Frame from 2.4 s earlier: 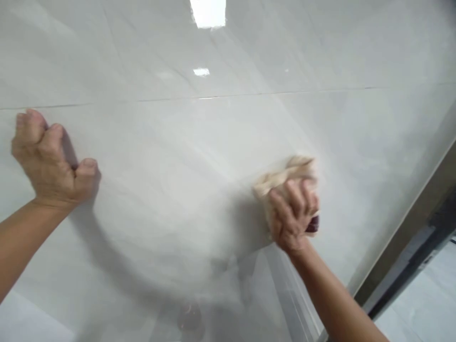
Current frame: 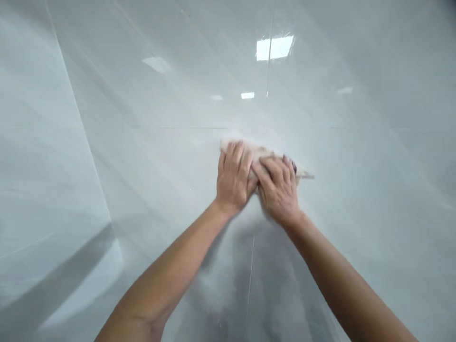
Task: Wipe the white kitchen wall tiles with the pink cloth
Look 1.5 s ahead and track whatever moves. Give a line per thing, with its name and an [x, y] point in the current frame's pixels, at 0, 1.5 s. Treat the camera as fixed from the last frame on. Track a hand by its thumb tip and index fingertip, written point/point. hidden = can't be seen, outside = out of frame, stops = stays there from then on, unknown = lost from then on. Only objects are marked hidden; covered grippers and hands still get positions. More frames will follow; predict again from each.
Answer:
pink cloth with purple patch: [259, 159] [226, 232]
left hand: [258, 180]/[252, 154] [223, 245]/[219, 225]
right hand: [261, 181]/[253, 165] [227, 256]/[221, 237]

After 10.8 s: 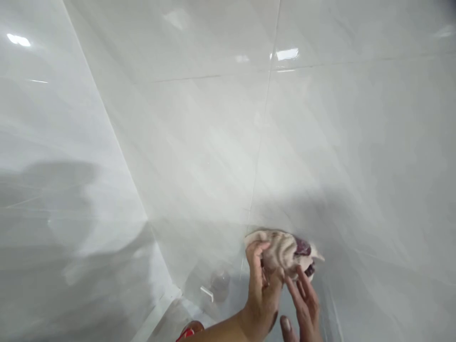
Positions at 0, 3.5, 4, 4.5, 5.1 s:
pink cloth with purple patch: [282, 252] [99, 166] [78, 126] outside outside
left hand: [279, 267]/[269, 246] outside unknown
right hand: [285, 312]/[287, 279] [90, 176]/[107, 164] [57, 126]/[76, 108] outside outside

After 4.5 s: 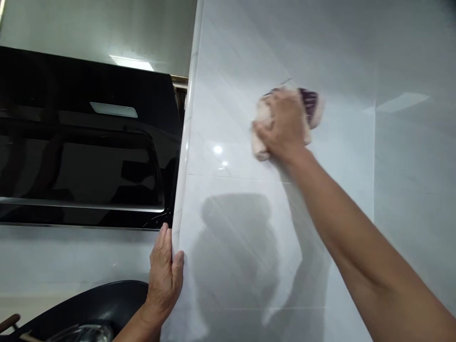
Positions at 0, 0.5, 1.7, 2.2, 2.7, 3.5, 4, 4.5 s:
pink cloth with purple patch: [286, 117] [260, 159] [298, 86] [192, 144] [182, 280] [248, 157] [224, 275] [250, 253]
left hand: [179, 252]/[169, 230] [200, 242]/[206, 223] [206, 251]/[205, 228] [194, 257]/[179, 230] [123, 266]/[128, 244] [199, 244]/[196, 215] [200, 244]/[190, 211] [211, 241]/[197, 210]
right hand: [254, 125]/[266, 101] [252, 176]/[249, 154] [278, 81]/[293, 58] [176, 161]/[165, 137] [160, 324]/[150, 310] [238, 177]/[236, 147] [210, 300]/[204, 276] [238, 275]/[236, 248]

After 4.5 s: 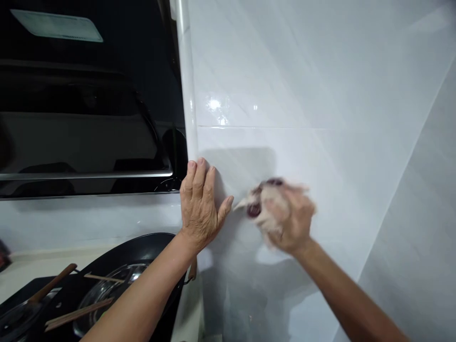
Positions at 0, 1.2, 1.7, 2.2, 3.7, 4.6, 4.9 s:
pink cloth with purple patch: [274, 206] [325, 196] [337, 246] [347, 292] [371, 132] [394, 138] [399, 139]
left hand: [232, 199]/[216, 169] [230, 194]/[223, 168] [232, 199]/[219, 168] [233, 198]/[217, 166] [230, 198]/[218, 170] [224, 199]/[216, 171] [220, 199]/[212, 173]
right hand: [262, 226]/[261, 203] [314, 208]/[320, 189] unknown

